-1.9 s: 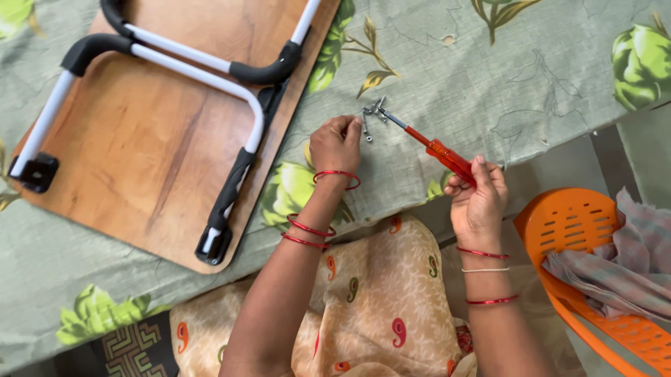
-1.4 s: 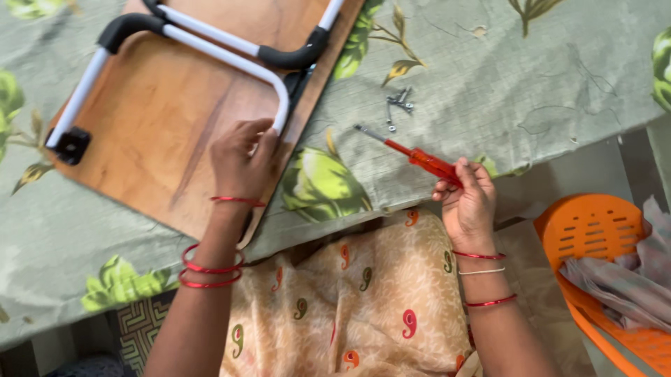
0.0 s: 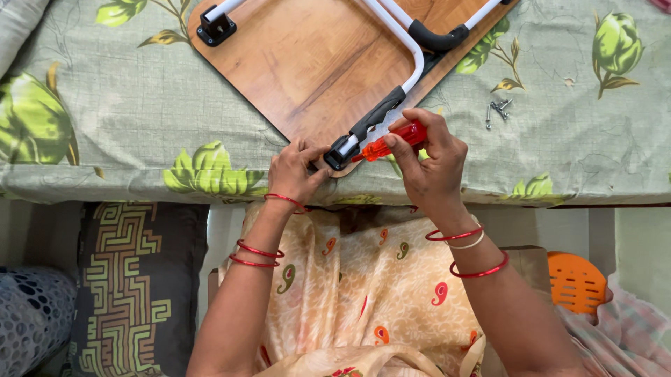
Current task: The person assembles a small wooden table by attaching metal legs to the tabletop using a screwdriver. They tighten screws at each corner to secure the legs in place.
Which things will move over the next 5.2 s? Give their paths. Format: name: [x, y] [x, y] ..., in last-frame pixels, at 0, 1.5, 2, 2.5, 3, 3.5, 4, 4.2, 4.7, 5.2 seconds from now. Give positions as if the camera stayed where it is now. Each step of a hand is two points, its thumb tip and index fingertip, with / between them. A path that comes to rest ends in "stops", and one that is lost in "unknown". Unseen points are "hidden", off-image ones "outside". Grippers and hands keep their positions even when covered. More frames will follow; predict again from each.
red-handled screwdriver: [384, 146] [356, 145] [376, 139] [359, 143] [360, 143] [358, 144] [361, 133] stops
left hand: [329, 174]/[328, 151] [330, 170]/[329, 148] [328, 166]/[327, 145] [371, 144]/[374, 119] [373, 153]/[373, 135] [367, 150]/[354, 141] [355, 146]/[357, 135] [357, 147]/[355, 137] [369, 153]/[373, 119] [365, 145]/[358, 129]
right hand: [387, 134]/[403, 114] [348, 138]/[359, 119] [367, 130]/[389, 115] [358, 140]/[365, 106] [355, 140]/[380, 139] [356, 152]/[372, 145] [348, 144]/[383, 138] [344, 141]/[378, 137] [351, 143]/[372, 133] [342, 138]/[387, 135]

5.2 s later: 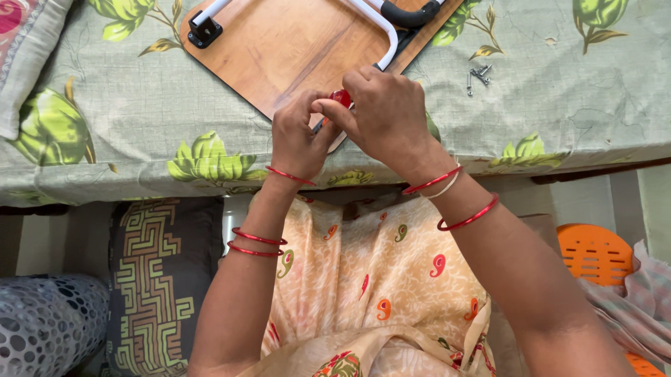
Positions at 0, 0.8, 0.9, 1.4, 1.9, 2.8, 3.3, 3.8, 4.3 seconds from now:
red-handled screwdriver: [337, 104] [329, 106] [328, 108] [321, 119] [330, 110] [321, 120] [327, 121] [329, 119] [333, 106]
left hand: [340, 116]/[331, 101] [330, 126]/[337, 99] [332, 123]/[337, 100] [338, 121]/[314, 113] [342, 115]/[318, 112] [331, 122]/[326, 93] [342, 115]/[336, 106] stops
right hand: [315, 107]/[357, 102] [319, 115]/[337, 101] [322, 116]/[340, 103] [331, 120]/[312, 111] [314, 111]/[349, 104] [323, 109]/[312, 101] [327, 98]/[334, 92] [332, 104]/[317, 89] [329, 97]/[347, 98]

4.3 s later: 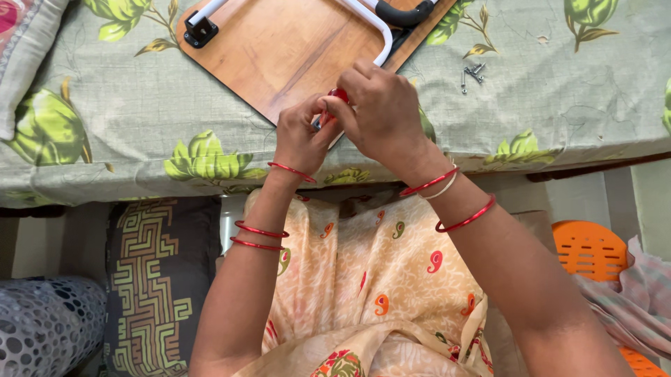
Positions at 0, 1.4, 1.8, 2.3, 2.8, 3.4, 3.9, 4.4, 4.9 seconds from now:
red-handled screwdriver: [332, 106] [326, 109] [321, 118] [328, 105] [321, 113] [328, 107] [315, 120] [316, 118] [322, 118]
left hand: [341, 115]/[336, 106] [338, 115]/[331, 110] [332, 118]/[328, 101] [334, 112]/[331, 102] [332, 119]/[323, 112] [333, 121]/[328, 111] [330, 121]/[322, 114] stops
right hand: [327, 97]/[346, 97] [326, 101]/[335, 96] [328, 112]/[308, 103] [321, 102]/[329, 89] [325, 102]/[313, 93] [321, 102]/[334, 94] [320, 111]/[307, 109] [312, 112]/[308, 99] [325, 104]/[320, 96]

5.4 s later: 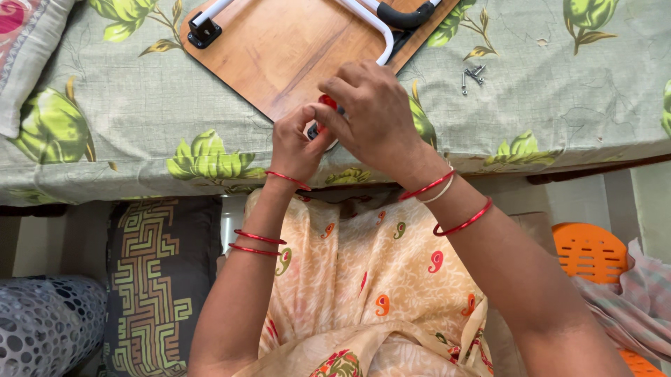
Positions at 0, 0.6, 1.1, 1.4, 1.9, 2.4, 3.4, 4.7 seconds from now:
red-handled screwdriver: [326, 109] [323, 124] [328, 111] stops
left hand: [333, 124]/[329, 117] [332, 129]/[323, 127] [336, 129]/[330, 117] [334, 129]/[321, 126] [329, 126]/[326, 120] [337, 122]/[331, 97] [337, 120]/[327, 109] [333, 115]/[327, 106]
right hand: [313, 109]/[327, 94] [326, 115]/[318, 108] [322, 106]/[336, 102] [325, 107]/[332, 105] [311, 117]/[313, 96] [332, 104]/[325, 79] [330, 109]/[322, 97] [329, 106]/[314, 88]

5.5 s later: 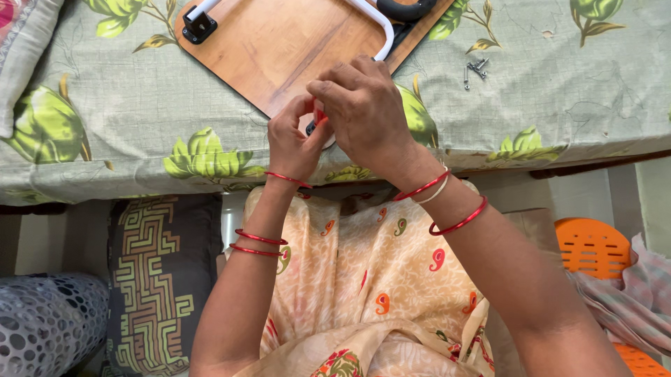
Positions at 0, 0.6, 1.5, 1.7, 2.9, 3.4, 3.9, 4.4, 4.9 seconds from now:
left hand: [331, 116]/[321, 102] [325, 110]/[322, 97] [334, 117]/[325, 109] [328, 121]/[324, 112] [327, 120]/[321, 108] [323, 118]/[318, 106] [329, 120]/[320, 110] [329, 122]/[319, 116] [329, 122]/[318, 111]
right hand: [322, 100]/[313, 90] [307, 107]/[309, 86] [311, 98]/[343, 98] [312, 98]/[335, 101] [314, 105]/[328, 101] [302, 112]/[314, 87] [323, 106]/[312, 96] [310, 105]/[333, 95] [325, 109]/[306, 97]

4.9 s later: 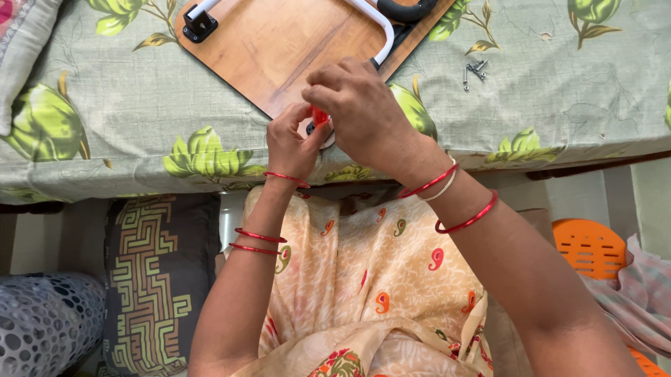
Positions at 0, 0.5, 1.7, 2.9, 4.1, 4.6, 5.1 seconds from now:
red-handled screwdriver: [320, 114] [320, 106] [319, 105] [331, 119] [341, 111] [339, 113] [341, 117]
left hand: [330, 121]/[320, 109] [330, 123]/[321, 112] [330, 109]/[321, 81] [307, 151]/[306, 134] [321, 154]/[323, 137] [321, 148]/[327, 137] [321, 155]/[324, 140]
right hand: [328, 107]/[309, 95] [314, 98]/[334, 94] [328, 102]/[314, 83] [315, 95]/[345, 93] [337, 103]/[350, 85] [341, 108]/[345, 96] [339, 103]/[354, 98]

